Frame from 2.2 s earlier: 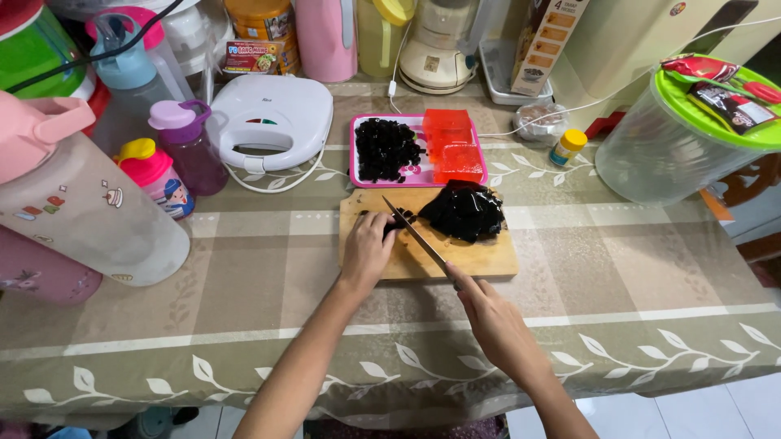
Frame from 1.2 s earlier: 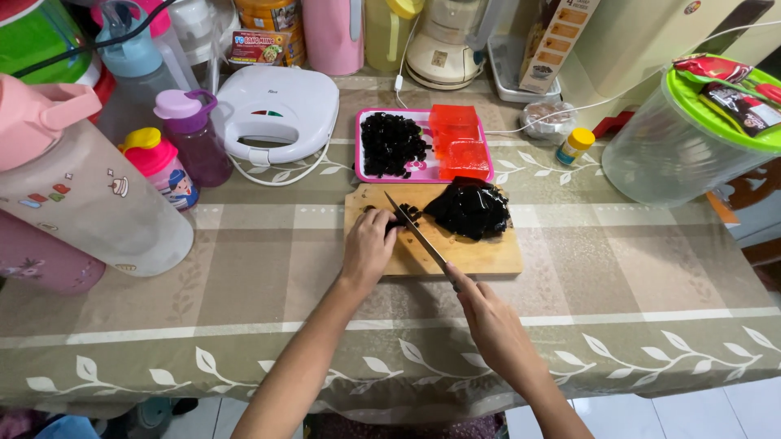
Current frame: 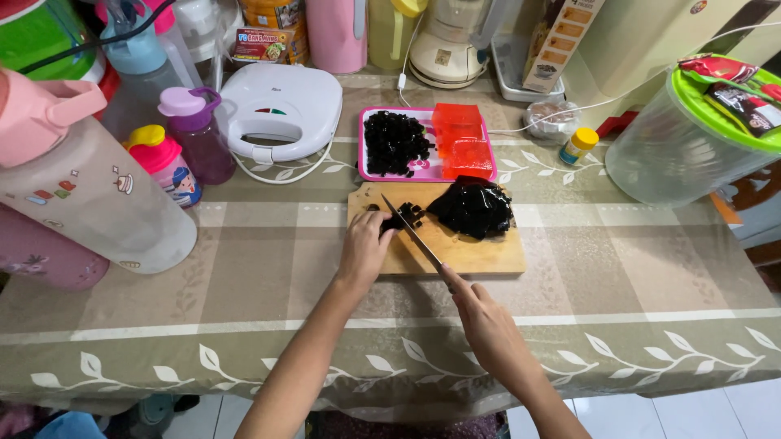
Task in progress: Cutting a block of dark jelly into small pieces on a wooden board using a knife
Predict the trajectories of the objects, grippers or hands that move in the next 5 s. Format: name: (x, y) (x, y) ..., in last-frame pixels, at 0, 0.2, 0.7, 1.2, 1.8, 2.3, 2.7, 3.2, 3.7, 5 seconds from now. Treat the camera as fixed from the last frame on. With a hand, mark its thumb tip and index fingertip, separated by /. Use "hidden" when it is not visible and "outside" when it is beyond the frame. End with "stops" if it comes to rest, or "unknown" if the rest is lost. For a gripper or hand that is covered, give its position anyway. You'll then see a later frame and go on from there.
kitchen knife: (430, 255) (430, 254) (432, 261) (428, 259) (430, 266) (424, 261) (425, 264) (422, 265) (422, 271) (443, 281)
right hand: (456, 299)/(445, 266) (452, 298)/(442, 264) (457, 306)/(447, 271) (451, 302)/(439, 266) (454, 313)/(444, 276) (454, 310)/(437, 271) (454, 315)/(439, 275) (455, 316)/(434, 273) (463, 335)/(439, 286) (484, 322)/(456, 284)

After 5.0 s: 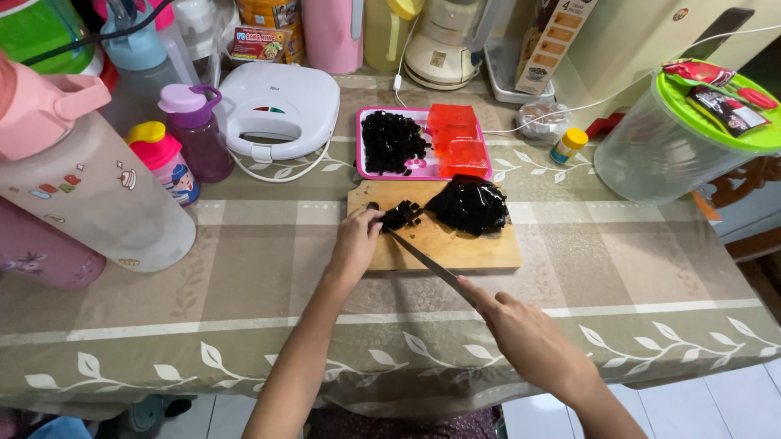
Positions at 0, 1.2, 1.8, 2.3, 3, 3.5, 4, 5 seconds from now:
kitchen knife: (444, 274) (450, 247) stops
bunch of dark jelly strips and cubes: (399, 216) (401, 216) (401, 215) (403, 213) (403, 195) (404, 146) (399, 143) hidden
left hand: (379, 227)/(385, 215) (390, 238)/(385, 209) (394, 238)/(385, 212) (395, 230)/(381, 201) (412, 215)/(399, 188) (400, 142)/(400, 132) (391, 139)/(398, 124) (386, 221)/(388, 200)
right hand: (485, 313)/(457, 277) (492, 255)/(480, 249) (418, 234)/(405, 200) (416, 237)/(399, 206) (404, 210)/(402, 193) (405, 148)/(401, 130) (407, 142)/(395, 126) (407, 237)/(401, 233)

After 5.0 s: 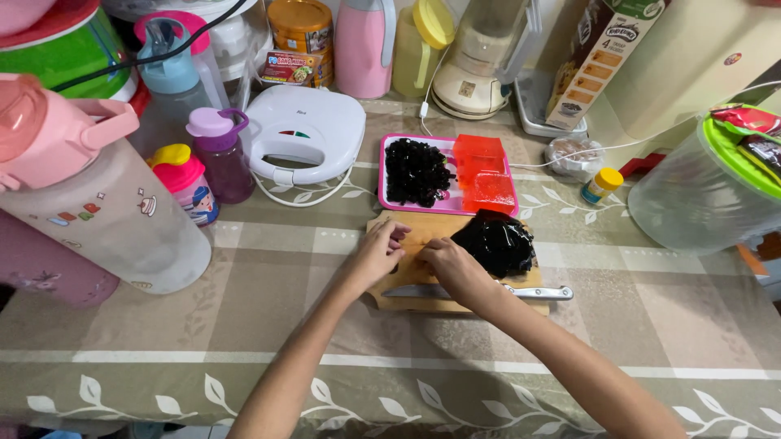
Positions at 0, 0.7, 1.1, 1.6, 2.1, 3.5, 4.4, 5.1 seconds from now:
left hand: (403, 251)/(407, 230) (401, 255)/(402, 232) (399, 257)/(400, 236) (397, 256)/(398, 234) (398, 257)/(402, 234) (400, 261)/(402, 238) (401, 259)/(405, 235) (399, 200)/(397, 184)
right hand: (424, 269)/(419, 265) (423, 249)/(418, 243) (419, 183)/(411, 173) (423, 182)/(415, 173) (430, 272)/(416, 263) (425, 173)/(422, 167) (430, 182)/(430, 169) (430, 165)/(429, 157)

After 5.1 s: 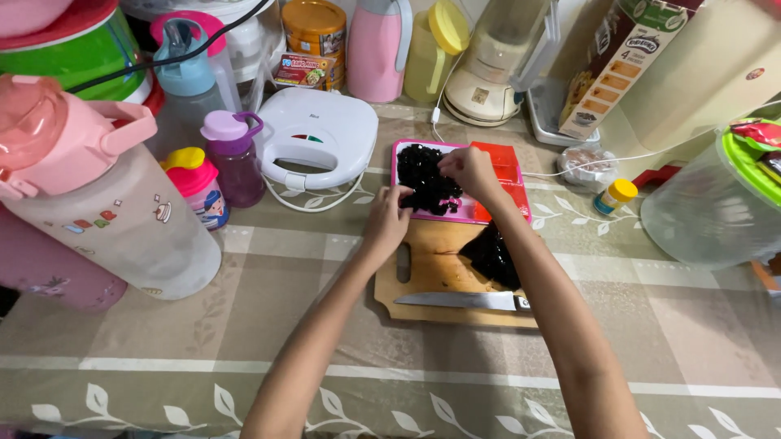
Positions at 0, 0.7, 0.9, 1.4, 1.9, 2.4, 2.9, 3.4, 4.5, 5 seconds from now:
left hand: (409, 208)/(408, 191) (424, 168)/(425, 166) (427, 162)/(424, 161) (420, 160)/(416, 158) (424, 159)/(421, 160) (426, 156)/(424, 160) (425, 157)/(424, 160) (430, 167)/(422, 160) (421, 182)/(422, 169) (407, 246)/(407, 237)
right hand: (441, 172)/(440, 164) (430, 174)/(430, 162) (431, 165)/(434, 158) (425, 166)/(425, 151) (426, 164)/(428, 154) (431, 162)/(433, 154) (437, 167)/(438, 157) (438, 164)/(435, 161) (470, 203)/(463, 195) (482, 245)/(468, 233)

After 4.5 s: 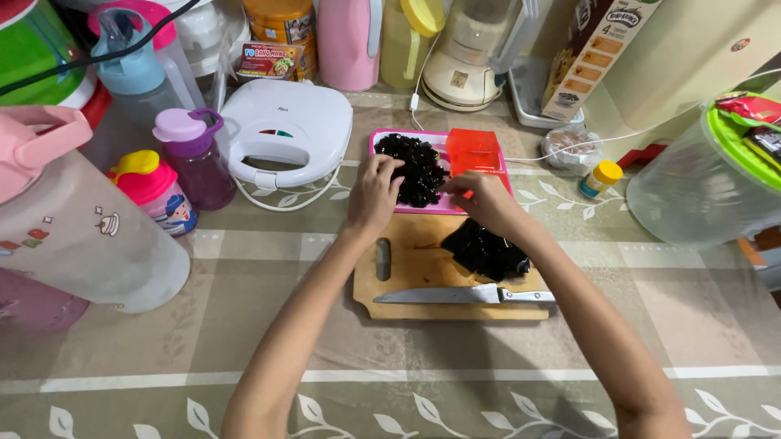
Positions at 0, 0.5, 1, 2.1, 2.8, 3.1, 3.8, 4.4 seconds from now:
rectangular slab of dark jelly: hidden (459, 245) (451, 232) (411, 254) stops
left hand: (401, 178)/(401, 165) (388, 248)/(388, 238) (384, 250)/(385, 241) (379, 249)/(381, 242) (376, 249)/(379, 244) (365, 241)/(370, 234) (421, 284)/(421, 267) (422, 284)/(422, 267)
right hand: (452, 199)/(444, 190) (467, 241)/(452, 229) (454, 223)/(447, 219) (422, 259)/(418, 237) (496, 309)/(497, 287) (502, 311)/(495, 300) (494, 321)/(473, 292) (491, 326)/(468, 290)

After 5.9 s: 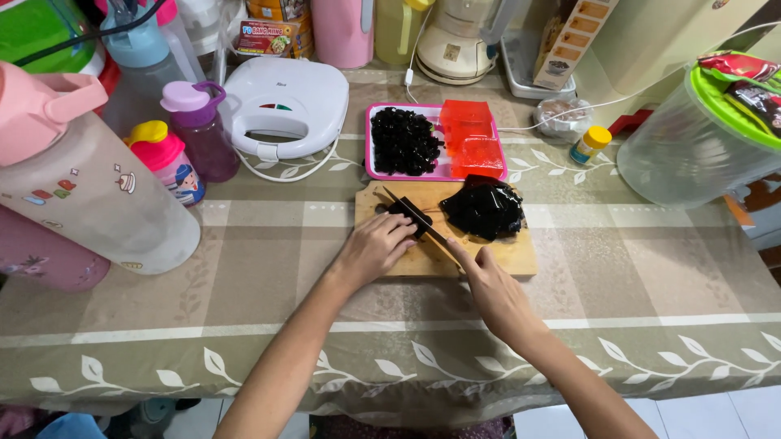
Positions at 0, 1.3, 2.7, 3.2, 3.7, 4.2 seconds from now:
kitchen knife: (444, 244) (444, 253) (485, 197) (484, 200) (484, 201) (481, 210)
rectangular slab of dark jelly: (410, 218) (412, 218) (415, 221) (414, 222) (411, 215) (424, 206)
left hand: (415, 243)/(414, 233) (412, 241)/(410, 237) (411, 245)/(419, 217) (411, 243)/(417, 217) (416, 231)/(414, 211) (427, 220)/(414, 196)
right hand: (480, 280)/(451, 243) (485, 298)/(454, 257) (508, 209)/(495, 189) (507, 213)/(493, 192) (507, 215)/(493, 193) (501, 222)/(489, 202)

